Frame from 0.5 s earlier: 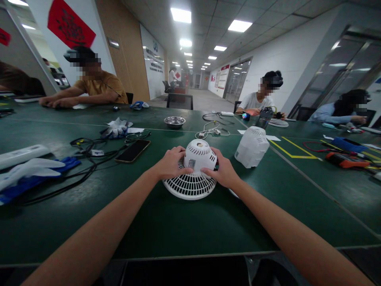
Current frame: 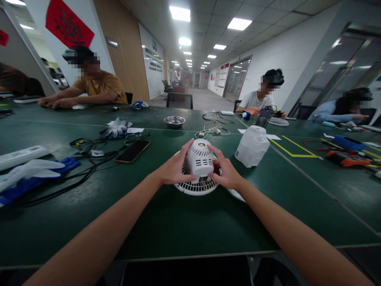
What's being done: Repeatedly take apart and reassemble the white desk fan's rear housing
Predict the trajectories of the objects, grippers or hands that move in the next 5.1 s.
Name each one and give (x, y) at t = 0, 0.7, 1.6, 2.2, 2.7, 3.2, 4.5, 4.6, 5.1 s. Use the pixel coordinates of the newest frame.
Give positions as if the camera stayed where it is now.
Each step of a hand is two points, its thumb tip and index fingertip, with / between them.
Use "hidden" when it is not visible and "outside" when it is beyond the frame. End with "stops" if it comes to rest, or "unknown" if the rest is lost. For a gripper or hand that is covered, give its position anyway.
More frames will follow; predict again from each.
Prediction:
white round fan grille with motor: (196, 180) (197, 181) (195, 168) (200, 156) (200, 160) (194, 159) stops
white vented motor housing: (200, 158) (201, 161) (205, 151) (212, 159) (220, 149) (227, 152) hidden hidden hidden
stack of white motor housings: (252, 146) (252, 146) (252, 146) (252, 146) (252, 146) (252, 146) (240, 136) (235, 137) (246, 140)
left hand: (196, 178)/(193, 139) (197, 177)/(198, 146) (183, 149)/(178, 142) (180, 144)/(181, 144) (185, 151)/(183, 152) (181, 152)/(179, 153) stops
right hand: (208, 175)/(208, 146) (209, 177)/(206, 148) (211, 164)/(217, 142) (219, 151)/(209, 153) (221, 153)/(228, 140) (231, 152)/(235, 140) (231, 146)/(247, 139) (227, 149)/(240, 141) (240, 147)/(255, 141)

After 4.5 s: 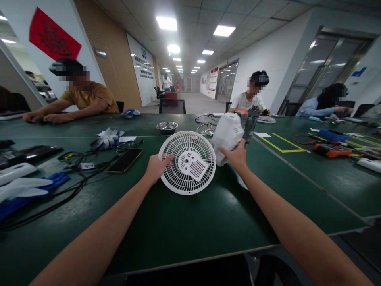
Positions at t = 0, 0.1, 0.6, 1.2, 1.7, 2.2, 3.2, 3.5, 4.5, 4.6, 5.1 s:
white vented motor housing: hidden hidden hidden hidden hidden (243, 128) (225, 129) (208, 152) stops
stack of white motor housings: (228, 137) (223, 138) (234, 140) (236, 141) (239, 141) (239, 144) (238, 147) (238, 147) (238, 145) stops
right hand: (221, 147)/(236, 139) (218, 150)/(230, 141) (231, 147)/(244, 140) (234, 142)/(251, 134) (239, 140)/(253, 132) (237, 140)/(254, 131) (224, 146)/(240, 133) (209, 160)/(218, 150) (238, 145)/(250, 137) (242, 145)/(251, 136) (213, 158)/(216, 145)

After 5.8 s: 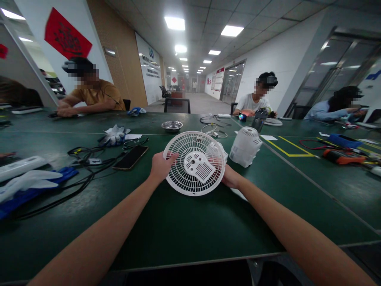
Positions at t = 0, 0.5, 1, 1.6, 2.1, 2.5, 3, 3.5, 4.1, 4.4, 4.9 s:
white round fan grille with motor: (195, 164) (197, 157) (191, 174) (191, 173) (192, 177) (191, 179) (191, 180) (191, 186) stops
white vented motor housing: (216, 153) (216, 153) (216, 153) (217, 150) (207, 148) (196, 153) (192, 160) (194, 162) stops
left hand: (178, 154)/(176, 156) (171, 149)/(175, 153) (178, 158)/(181, 160) (179, 156)/(178, 160) (190, 170)/(190, 157) (191, 174)/(188, 155) (191, 176)/(189, 153) (193, 176)/(191, 161) stops
right hand: (210, 160)/(206, 162) (214, 156)/(218, 149) (207, 170)/(211, 150) (219, 156)/(226, 147) (221, 150)/(218, 148) (207, 165)/(213, 148) (205, 170)/(207, 149) (203, 172)/(206, 149) stops

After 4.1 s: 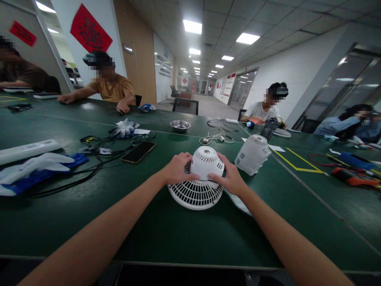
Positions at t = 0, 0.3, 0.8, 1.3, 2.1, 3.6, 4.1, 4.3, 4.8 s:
white round fan grille with motor: (195, 188) (195, 188) (195, 187) (201, 185) (200, 184) (198, 172) (203, 165) (205, 165) (198, 163)
white vented motor housing: (207, 164) (207, 165) (207, 164) (206, 165) (205, 167) (213, 157) (213, 164) (214, 163) (228, 155)
left hand: (199, 178)/(197, 162) (199, 177)/(197, 163) (200, 178)/(197, 162) (200, 184)/(199, 145) (199, 184)/(203, 151) (179, 146)/(184, 152) (189, 154)/(187, 156) (189, 155)/(187, 156) (185, 154)/(183, 155)
right hand: (209, 175)/(213, 152) (208, 177)/(214, 153) (207, 176)/(213, 151) (211, 181)/(215, 153) (213, 184)/(212, 156) (213, 170)/(224, 150) (220, 160)/(211, 163) (221, 160)/(215, 162) (229, 162)/(238, 155)

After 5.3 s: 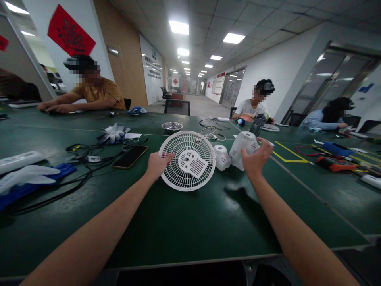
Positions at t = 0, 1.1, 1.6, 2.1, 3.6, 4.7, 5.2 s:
white round fan grille with motor: (187, 161) (187, 161) (187, 161) (187, 162) (188, 161) (188, 161) (193, 156)
stack of white motor housings: (245, 149) (225, 143) (243, 143) (242, 146) (244, 151) stops
left hand: (175, 154)/(172, 156) (175, 154)/(172, 156) (174, 154)/(172, 156) (175, 154)/(172, 156) (174, 154)/(172, 156) (174, 153)/(172, 156) (165, 146)/(175, 156)
right hand: (244, 148)/(254, 140) (220, 153)/(231, 148) (238, 149)/(250, 146) (241, 147)/(257, 141) (216, 161)/(225, 152) (207, 159)/(197, 165) (212, 158)/(214, 160)

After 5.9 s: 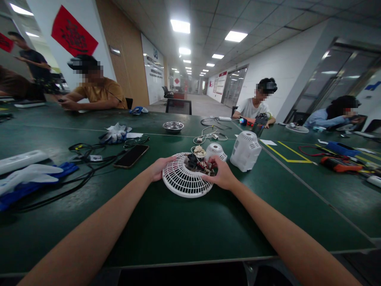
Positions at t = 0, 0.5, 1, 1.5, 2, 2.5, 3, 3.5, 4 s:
white round fan grille with motor: (188, 173) (189, 174) (188, 174) (190, 175) (190, 177) (190, 180) (188, 185) stops
white vented motor housing: (215, 153) (216, 154) (216, 154) (213, 149) (203, 151) (198, 159) (198, 161) stops
left hand: (178, 158)/(182, 159) (178, 158)/(181, 159) (178, 158)/(180, 159) (184, 160)/(184, 153) (187, 166)/(186, 148) (189, 171)/(188, 155) (190, 173)/(188, 161) stops
right hand: (203, 176)/(209, 164) (219, 160)/(224, 147) (220, 155)/(226, 151) (223, 150)/(220, 152) (208, 162)/(219, 147) (203, 170)/(208, 152) (205, 171)/(205, 152) (203, 173)/(204, 152) (202, 175)/(204, 153)

